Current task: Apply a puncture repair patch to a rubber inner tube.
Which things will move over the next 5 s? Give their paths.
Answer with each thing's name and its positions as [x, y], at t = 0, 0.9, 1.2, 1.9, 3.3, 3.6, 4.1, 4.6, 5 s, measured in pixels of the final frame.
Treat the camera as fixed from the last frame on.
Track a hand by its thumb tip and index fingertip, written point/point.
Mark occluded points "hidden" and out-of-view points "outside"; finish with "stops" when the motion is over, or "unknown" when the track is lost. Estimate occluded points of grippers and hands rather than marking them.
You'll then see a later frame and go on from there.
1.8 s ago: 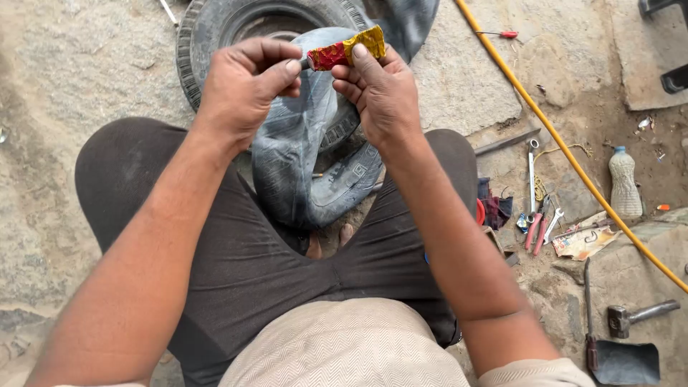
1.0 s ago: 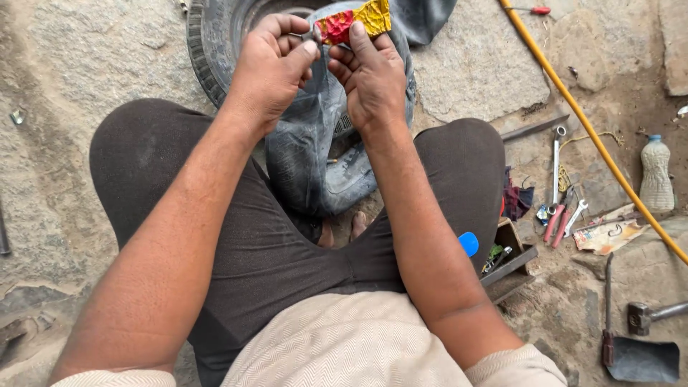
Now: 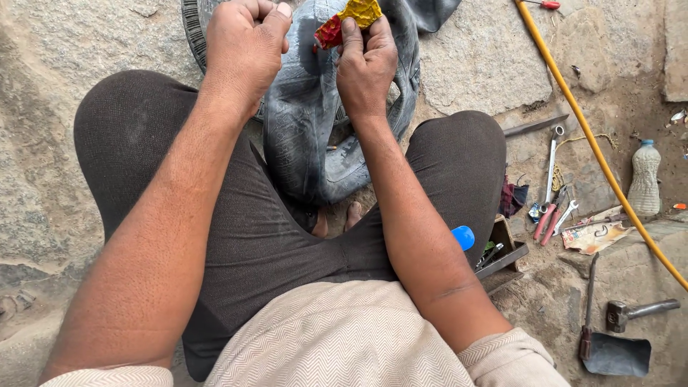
red and yellow glue tube: [346, 20] [348, 11] [353, 24] [370, 39] [551, 215] [467, 224] hidden hidden hidden
grey rubber inner tube: [306, 108] [308, 109] [307, 109] [320, 109] [320, 109] [322, 108] [384, 141] [386, 130] [401, 122]
left hand: [285, 9]/[293, 35] [288, 17]/[294, 27] [287, 18]/[291, 27] [316, 26]/[323, 49] [243, 75]/[225, 53] [282, 93]/[272, 80] [310, 199]/[316, 170] [314, 169]/[328, 162] [319, 178]/[336, 160]
right hand: [349, 20]/[344, 16] [355, 13]/[349, 9] [356, 25]/[351, 25] [382, 42]/[370, 40] [551, 215]/[549, 223] [479, 225]/[476, 231] [440, 191]/[455, 171] [319, 203]/[347, 142] [324, 209]/[338, 150]

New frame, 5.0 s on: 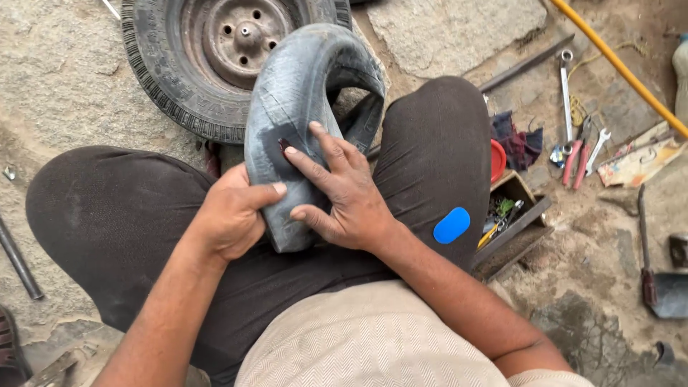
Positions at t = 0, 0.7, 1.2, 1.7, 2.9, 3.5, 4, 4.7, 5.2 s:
grey rubber inner tube: [301, 118] [291, 108] [284, 121] [272, 107] [261, 122] [249, 111] [269, 93] [287, 89] [280, 85]
left hand: [282, 184]/[298, 160] [281, 203]/[282, 140] [258, 160]/[291, 161] [227, 162]/[276, 153] [232, 154]/[268, 156] [215, 149]/[244, 148] [243, 148]/[274, 133] [247, 142]/[277, 133] [232, 137]/[270, 125]
right hand: [292, 216]/[292, 151] [281, 221]/[285, 153] [284, 232]/[285, 171] [279, 243]/[274, 169] [282, 225]/[279, 157] [261, 236]/[265, 148] [276, 227]/[275, 143] [262, 227]/[270, 140] [270, 223]/[270, 139]

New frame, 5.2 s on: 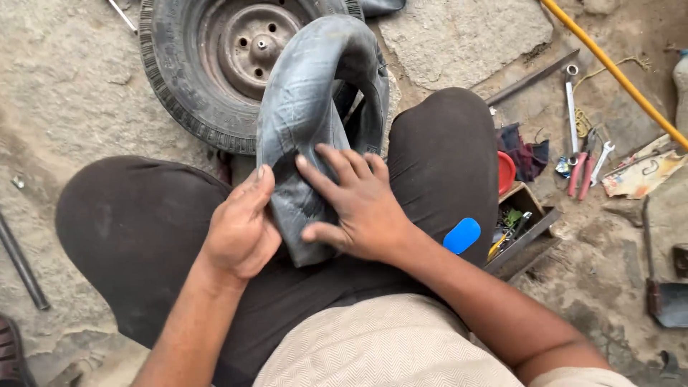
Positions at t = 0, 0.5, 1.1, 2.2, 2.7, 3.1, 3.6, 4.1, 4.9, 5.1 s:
red and yellow glue tube: hidden hidden hidden hidden hidden hidden hidden [374, 120] [316, 104] [324, 96]
grey rubber inner tube: [310, 124] [305, 128] [305, 126] [291, 144] [294, 145] [297, 145] stops
left hand: [260, 168]/[295, 155] [255, 164]/[289, 153] [251, 167]/[285, 154] [219, 173]/[242, 162] unknown
right hand: [296, 249]/[294, 168] [301, 256]/[295, 178] [299, 261]/[292, 187] [457, 217]/[464, 195] [546, 205]/[547, 200] [443, 201]/[443, 198] [464, 181]/[472, 172] [374, 128]/[366, 58] [332, 99]/[332, 83] [339, 94]/[337, 78]

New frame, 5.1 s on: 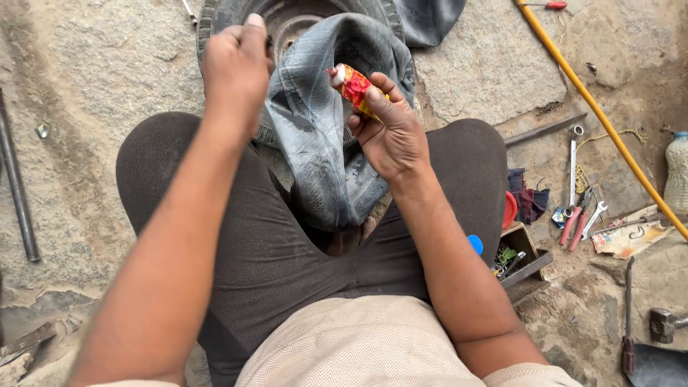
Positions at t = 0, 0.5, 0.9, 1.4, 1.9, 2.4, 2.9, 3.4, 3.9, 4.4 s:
red and yellow glue tube: [358, 91] [380, 87] [407, 83] [359, 100] [357, 94] [358, 95] [360, 110] [382, 86] [381, 78] [381, 75]
grey rubber inner tube: [317, 129] [320, 118] [345, 125] [330, 142] [331, 127] [334, 130] [333, 138] [337, 137] [344, 130] [344, 130]
small black cap: [269, 43] [297, 53] [316, 60] [311, 70] [316, 59] [317, 60] [314, 61] [319, 70] hidden hidden
left hand: [262, 17]/[273, 57] [291, 53]/[295, 69] [310, 39]/[319, 62] [305, 48]/[314, 74] [312, 37]/[317, 66] [315, 37]/[318, 66] [310, 39]/[317, 65] [317, 53]/[330, 71] [341, 54]/[346, 74] [341, 57]/[346, 68]
right hand: [373, 92]/[373, 77] [385, 93]/[394, 65] [418, 85]/[412, 77] [353, 102]/[356, 95] [351, 95]/[354, 91] [353, 93]/[355, 90] [352, 108]/[355, 106] [380, 84]/[379, 78] [378, 73]/[380, 70] [385, 72]/[385, 67]

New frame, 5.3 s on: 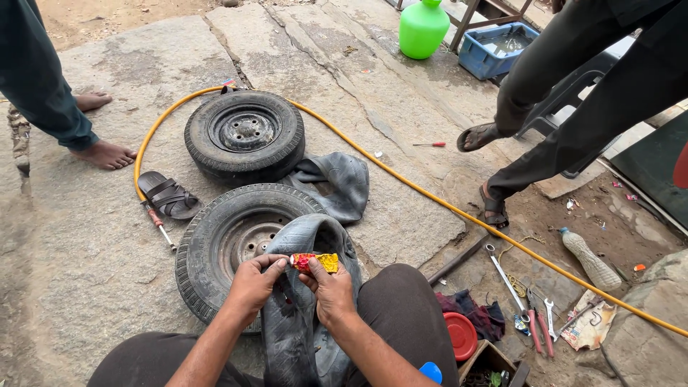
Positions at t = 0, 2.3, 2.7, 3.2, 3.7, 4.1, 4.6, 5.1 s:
grey rubber inner tube: [296, 306] [303, 297] [304, 262] [298, 297] [283, 289] [285, 285] stops
left hand: [284, 261]/[290, 261] [275, 234]/[286, 237] [281, 243]/[285, 243] [267, 235]/[290, 245] [225, 261]/[269, 260] [217, 259]/[264, 260] [232, 284]/[243, 264] [245, 289]/[272, 286]
right hand: [313, 258]/[314, 256] [535, 353]/[519, 337] [330, 317]/[256, 317] [373, 240]/[330, 244] [292, 328]/[303, 279] [276, 360]/[280, 306] [270, 355]/[271, 304] [273, 349]/[272, 303]

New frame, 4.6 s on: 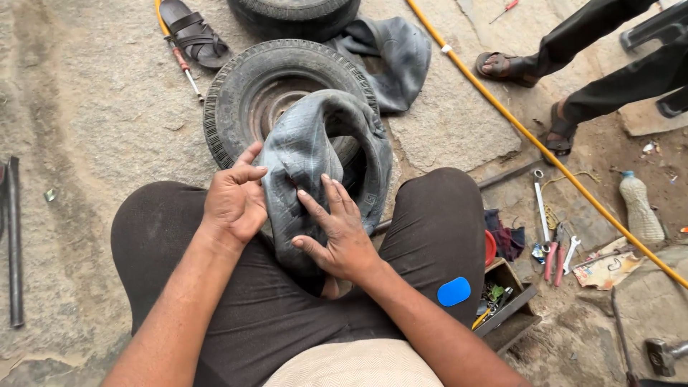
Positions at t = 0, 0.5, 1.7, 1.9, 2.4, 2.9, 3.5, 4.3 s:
left hand: [260, 163]/[273, 142] [273, 170]/[302, 174] [275, 182]/[304, 188] [276, 183]/[304, 189] [273, 181]/[299, 187] [269, 178]/[298, 184] [270, 178]/[296, 184] [274, 181]/[299, 188]
right hand: [293, 244]/[300, 194] [296, 239]/[300, 193] [283, 255]/[293, 195] [282, 247]/[294, 191] [285, 245]/[292, 186] [291, 261]/[298, 201] [287, 262]/[298, 200] [282, 274]/[298, 192]

